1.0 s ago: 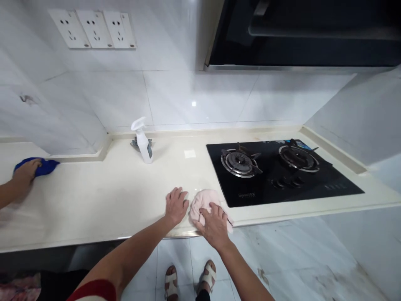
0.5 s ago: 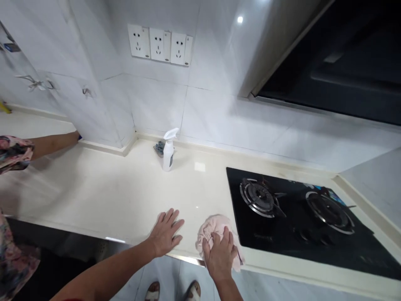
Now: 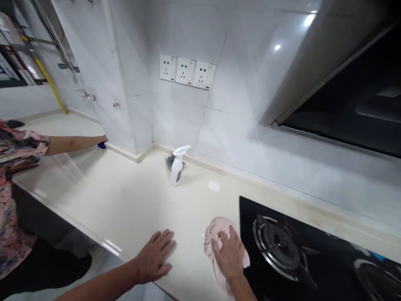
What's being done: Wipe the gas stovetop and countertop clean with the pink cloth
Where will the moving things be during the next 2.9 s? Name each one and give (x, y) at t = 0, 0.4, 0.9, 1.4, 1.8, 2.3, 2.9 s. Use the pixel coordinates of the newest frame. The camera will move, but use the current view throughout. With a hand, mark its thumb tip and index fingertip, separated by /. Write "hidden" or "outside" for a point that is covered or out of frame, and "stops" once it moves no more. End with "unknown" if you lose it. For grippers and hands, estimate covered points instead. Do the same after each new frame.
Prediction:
pink cloth: (224, 248) (204, 206) (207, 260) (211, 203) (176, 249) (183, 256) (190, 293)
left hand: (167, 264)/(177, 245) (169, 268)/(177, 244) (169, 266)/(177, 248) (167, 265)/(174, 246) (172, 291)/(178, 256) (193, 273)/(183, 235) outside/(196, 293)
right hand: (215, 238)/(220, 232) (191, 205)/(196, 199) (203, 276)/(200, 264) (200, 198)/(205, 192) (159, 265)/(156, 240) (241, 285)/(239, 267) (242, 293)/(240, 272)

